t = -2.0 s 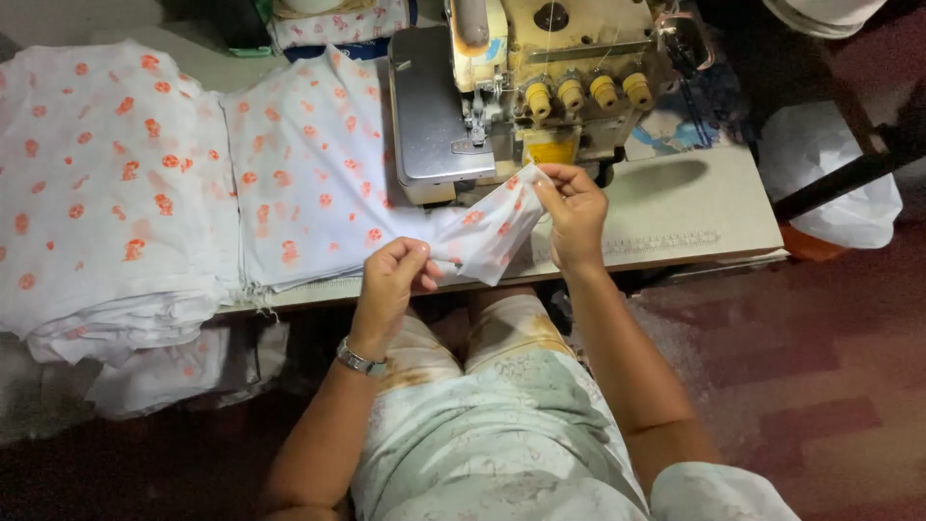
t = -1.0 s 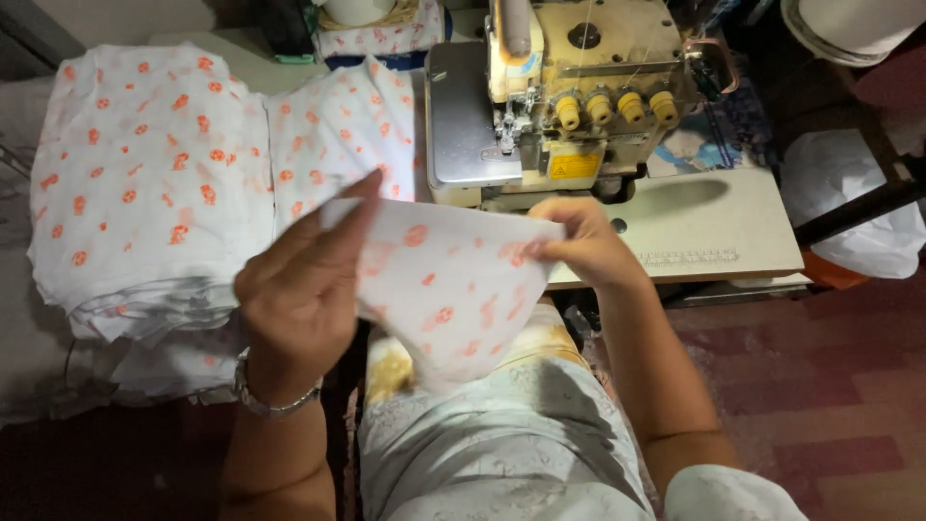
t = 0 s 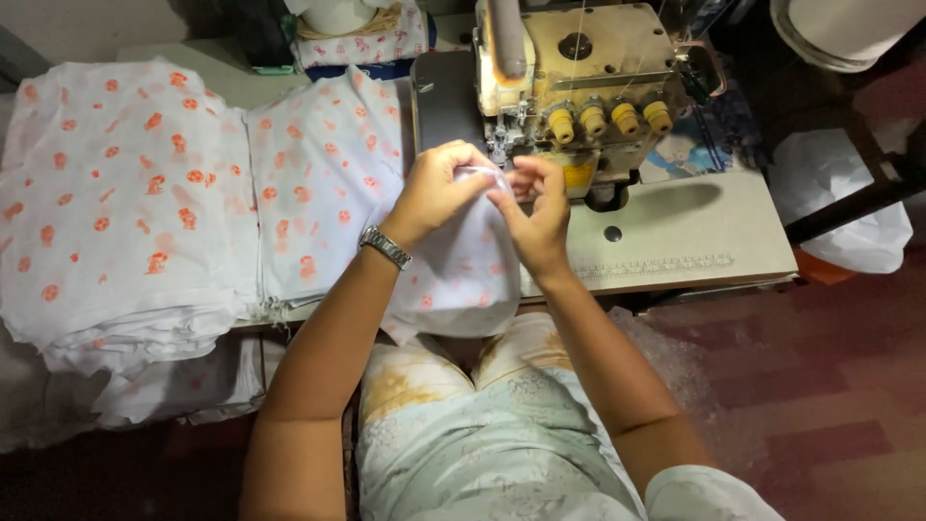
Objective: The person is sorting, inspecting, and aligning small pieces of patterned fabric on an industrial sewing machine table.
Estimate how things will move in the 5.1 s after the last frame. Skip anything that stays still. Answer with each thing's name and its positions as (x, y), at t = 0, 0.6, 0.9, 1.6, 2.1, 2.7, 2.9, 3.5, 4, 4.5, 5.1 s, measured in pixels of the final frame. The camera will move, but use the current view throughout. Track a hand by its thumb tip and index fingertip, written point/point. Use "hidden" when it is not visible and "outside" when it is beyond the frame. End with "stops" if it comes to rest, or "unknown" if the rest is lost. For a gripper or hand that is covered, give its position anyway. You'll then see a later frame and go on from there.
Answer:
white fabric piece with orange print: (456, 258) (461, 254) (463, 252) (462, 251) (465, 252) (467, 250) (466, 254) (442, 241) (445, 235) (444, 237) (440, 245)
left hand: (495, 176)/(495, 170) (506, 168)/(500, 161) (503, 168)/(499, 162) (506, 165)/(501, 159) (507, 162)/(505, 157) (502, 155)/(506, 154) (494, 166)/(494, 168) (496, 189)/(494, 177) (490, 189)/(489, 160) (486, 191)/(487, 160) (368, 261)/(354, 266)
right hand: (487, 189)/(519, 159) (497, 196)/(519, 189) (497, 195)/(518, 190) (494, 194)/(515, 191) (499, 196)/(520, 191) (509, 192)/(517, 193) (508, 204)/(515, 201) (513, 209)/(520, 208) (524, 195)/(532, 198) (522, 193)/(530, 196) (495, 309)/(485, 301)

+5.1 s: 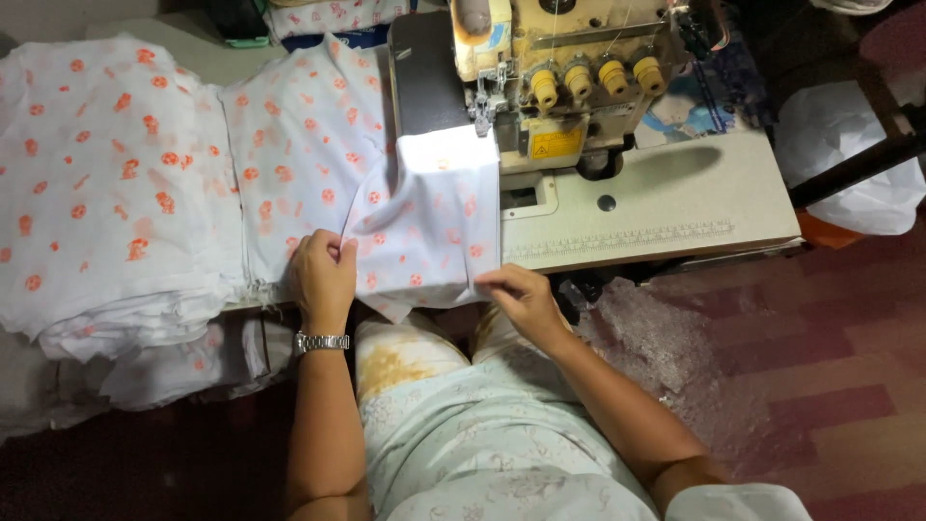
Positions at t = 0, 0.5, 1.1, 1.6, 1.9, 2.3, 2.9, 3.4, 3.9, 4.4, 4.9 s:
white fabric piece with orange print: (427, 224) (417, 230) (418, 237) (413, 239) (410, 230) (408, 229) (408, 228) (409, 226) (414, 260) (421, 246) (425, 239)
left hand: (355, 243)/(341, 249) (311, 275)/(279, 251) (449, 340)/(464, 338) (405, 290)/(415, 286) (407, 288)/(400, 286) (390, 284)/(385, 285) (386, 276)/(381, 275) (385, 275)/(386, 277) (436, 345)/(441, 342) (500, 361)/(486, 366) (500, 347)/(491, 351)
right hand: (484, 288)/(473, 281) (463, 316)/(453, 308) (481, 309)/(465, 304) (421, 312)/(419, 288) (400, 303)/(399, 289) (395, 303)/(401, 290) (393, 290)/(399, 278) (394, 287)/(402, 279) (477, 228)/(510, 209) (477, 210)/(494, 204) (478, 184)/(483, 179)

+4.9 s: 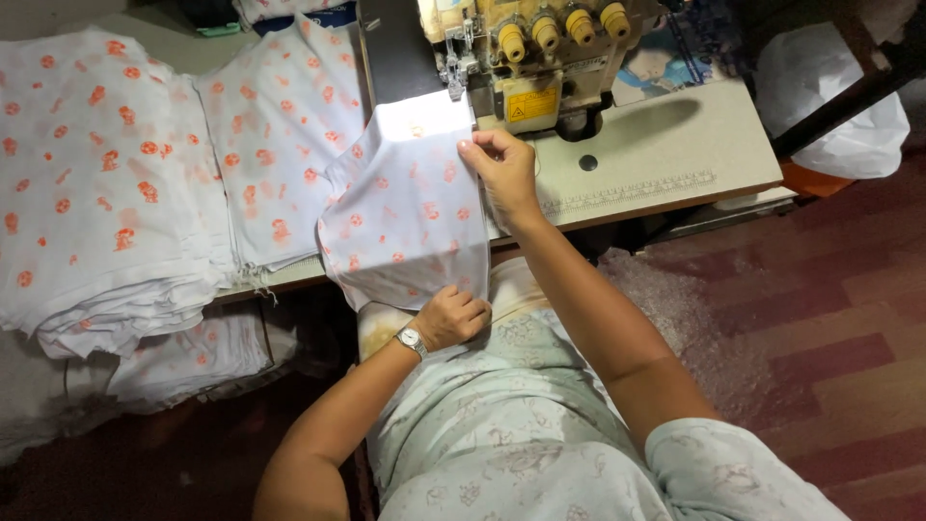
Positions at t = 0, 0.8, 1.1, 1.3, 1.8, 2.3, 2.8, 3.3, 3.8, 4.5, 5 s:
white fabric piece with orange print: (409, 205) (410, 206) (411, 203) (412, 202) (413, 203) (414, 207) (418, 180) (422, 176) (423, 176) (420, 171) (424, 168)
left hand: (493, 310)/(484, 314) (489, 311)/(483, 316) (491, 312)/(483, 318) (490, 312)/(485, 317) (487, 310)/(482, 315) (456, 330)/(460, 331) (377, 235)/(376, 229) (428, 178)/(428, 171) (408, 134)/(407, 136) (422, 127)/(418, 126) (423, 126)/(420, 123)
right hand: (456, 144)/(461, 139) (461, 183)/(467, 174) (468, 231)/(475, 227) (474, 241)/(478, 235) (483, 235)/(492, 230) (493, 229)/(485, 220) (485, 242)/(481, 234) (480, 245)/(481, 239) stops

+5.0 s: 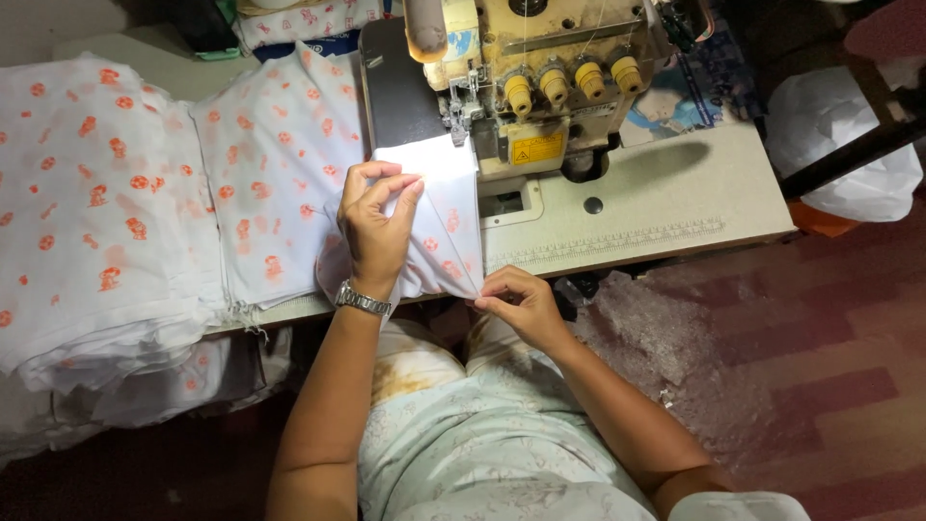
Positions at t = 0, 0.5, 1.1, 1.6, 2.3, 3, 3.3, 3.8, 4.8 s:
white fabric piece with orange print: (420, 220) (423, 220) (424, 220) (425, 217) (425, 202) (420, 181) (417, 170) (413, 156) (408, 134)
left hand: (419, 181)/(416, 178) (422, 178)/(418, 174) (421, 177)/(419, 173) (422, 175)/(421, 173) (416, 155)/(398, 152) (418, 149)/(411, 141) (413, 151)/(407, 128) (406, 151)/(403, 125) (398, 134)/(387, 99)
right hand: (475, 302)/(478, 296) (479, 304)/(484, 297) (479, 306)/(482, 300) (480, 303)/(483, 298) (472, 281)/(479, 274) (469, 250)/(475, 244) (469, 239)/(477, 234) (469, 218)/(476, 212) (468, 178)/(472, 176)

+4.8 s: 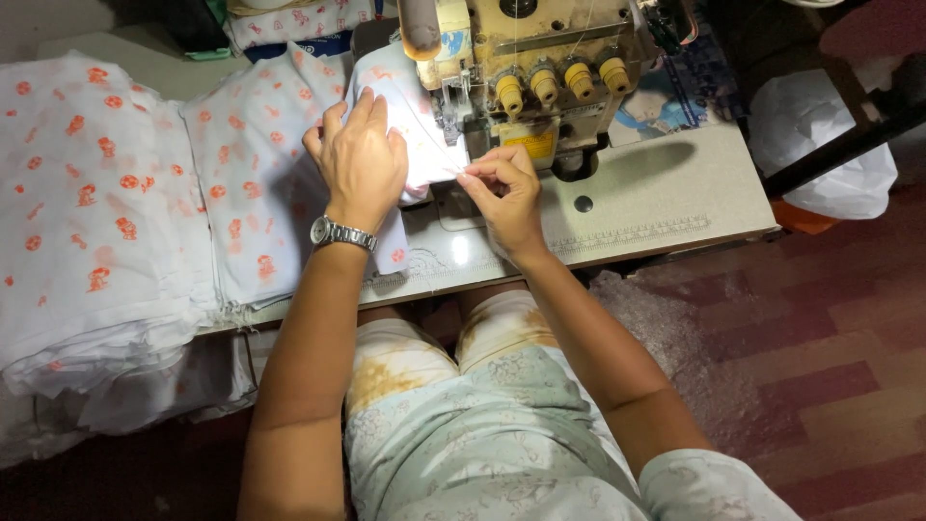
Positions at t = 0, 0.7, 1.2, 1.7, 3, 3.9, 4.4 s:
white fabric piece with orange print: (401, 133) (394, 123) (389, 118) (385, 111) (398, 240) (445, 237) (457, 245)
left hand: (390, 134)/(380, 100) (384, 114)/(367, 85) (374, 106)/(357, 75) (366, 89)/(359, 79) (368, 229)/(378, 221) (393, 225)/(394, 220) (451, 264)/(423, 241)
right hand: (460, 176)/(464, 174) (462, 163)/(457, 151) (518, 350)/(532, 375) (513, 403)/(521, 404) (427, 210)/(420, 174) (503, 179)/(498, 155) (493, 176)/(491, 165)

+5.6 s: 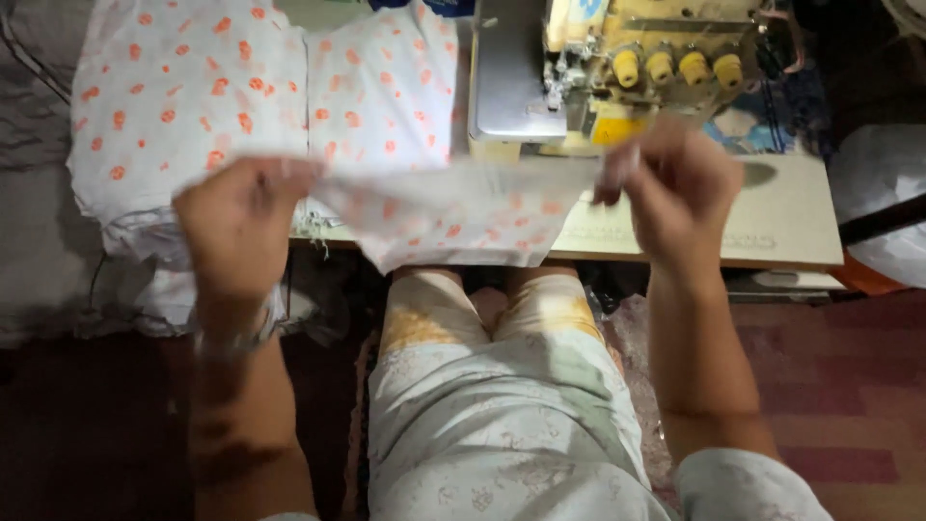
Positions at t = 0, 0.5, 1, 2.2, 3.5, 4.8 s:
white fabric piece with orange print: (451, 213) (371, 290) outside (106, 52) (106, 52) outside
left hand: (303, 169)/(311, 174) (228, 227)/(236, 244) outside (218, 178)/(231, 169) (141, 113)/(159, 113) outside
right hand: (618, 162)/(614, 172) (503, 222)/(495, 227) outside (390, 206)/(368, 208) (247, 155)/(229, 137) (278, 188)/(246, 163)

